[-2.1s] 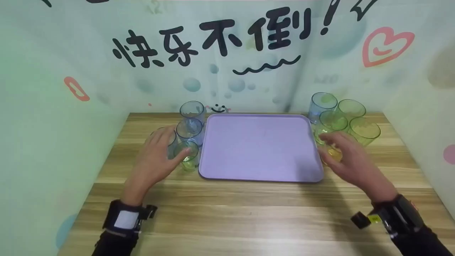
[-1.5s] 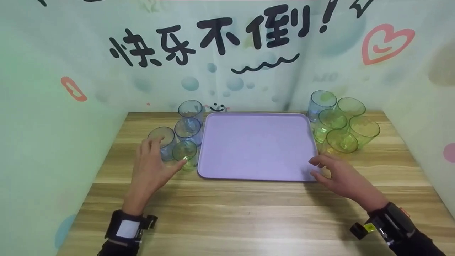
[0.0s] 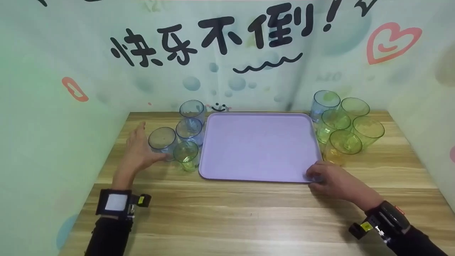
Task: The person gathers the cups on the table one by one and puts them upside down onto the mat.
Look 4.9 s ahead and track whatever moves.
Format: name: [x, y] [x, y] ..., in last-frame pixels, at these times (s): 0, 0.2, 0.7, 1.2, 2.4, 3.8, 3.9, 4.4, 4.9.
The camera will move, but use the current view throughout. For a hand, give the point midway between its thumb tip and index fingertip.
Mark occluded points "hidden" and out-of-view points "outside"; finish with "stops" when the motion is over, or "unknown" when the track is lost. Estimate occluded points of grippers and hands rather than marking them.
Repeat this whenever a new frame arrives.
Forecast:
translucent blue cup: [165, 144] [165, 144] [166, 144] [165, 143] [162, 140] [175, 124] [179, 124] [196, 128] [223, 129]
left hand: [155, 134] [156, 134] [160, 135] [160, 135] [157, 133] [169, 118] [173, 117] [188, 120] [213, 123]
right hand: [307, 178] [307, 178] [307, 179] [308, 178] [308, 178] [307, 179] [307, 179] [296, 166] [283, 147]

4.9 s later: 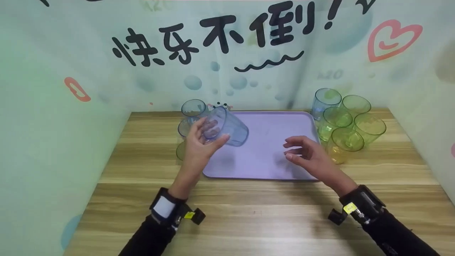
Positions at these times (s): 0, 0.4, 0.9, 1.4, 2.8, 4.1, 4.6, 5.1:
translucent blue cup: [226, 127] [243, 129] [260, 129] [268, 130] [271, 120] [270, 125] [286, 121] [294, 118]
left hand: [216, 121] [233, 123] [248, 122] [254, 123] [264, 174] stops
right hand: [285, 145] [279, 137] [280, 126] [280, 128] [284, 116] [279, 111] [291, 108] [297, 104]

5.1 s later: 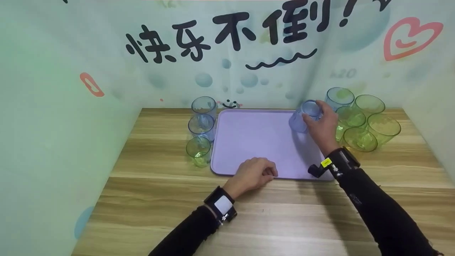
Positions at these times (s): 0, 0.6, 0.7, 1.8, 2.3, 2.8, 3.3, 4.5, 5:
left hand: [273, 172] [273, 172] [273, 172] [272, 172] [273, 173] [272, 172] [273, 172] [267, 164] [213, 135]
right hand: [309, 103] [310, 100] [311, 100] [309, 102] [302, 118] [301, 153] [301, 172] [305, 175] [305, 175]

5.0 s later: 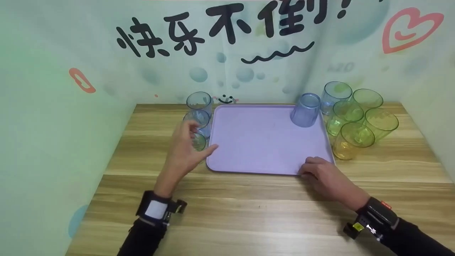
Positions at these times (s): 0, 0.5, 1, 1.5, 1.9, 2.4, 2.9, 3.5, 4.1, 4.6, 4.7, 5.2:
small translucent green cup: [196, 146] [196, 146] [195, 147] [194, 146] [196, 141] [199, 137] [214, 138] [224, 143] [228, 146] [236, 149] [238, 149] [248, 153]
left hand: [208, 131] [193, 137] [193, 138] [191, 136] [192, 131] [195, 127] [209, 128] [219, 133] [223, 136] [231, 138] [232, 138] [240, 140]

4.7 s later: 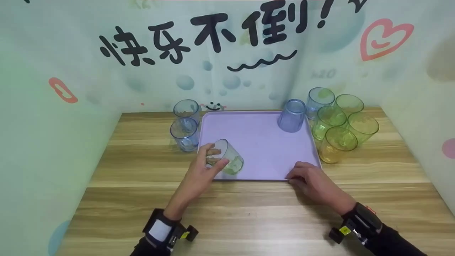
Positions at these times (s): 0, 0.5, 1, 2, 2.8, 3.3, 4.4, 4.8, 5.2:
small translucent green cup: [226, 157] [236, 160] [245, 161] [266, 165] [280, 147] [287, 139] [281, 122] [280, 122] [286, 127]
left hand: [220, 146] [228, 148] [234, 148] [255, 153] [252, 173] [241, 175] stops
right hand: [288, 176] [287, 175] [284, 169] [272, 161] [285, 145] [291, 136] [284, 116] [283, 116] [289, 120]

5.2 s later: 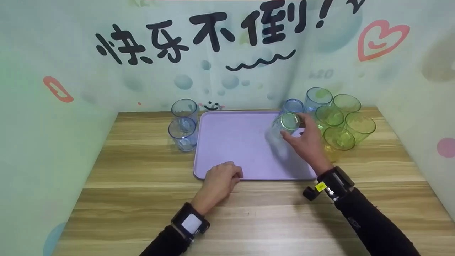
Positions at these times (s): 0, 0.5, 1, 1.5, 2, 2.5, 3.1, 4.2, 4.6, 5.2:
small translucent green cup: [284, 127] [289, 133] stops
left hand: [239, 173] [239, 174] [239, 174] [239, 173] [239, 173] [239, 174] [239, 173] [207, 142] [175, 129] [179, 128]
right hand: [287, 119] [291, 124] [292, 127] [293, 127] [293, 126] [287, 144] [281, 176] [281, 175] unknown

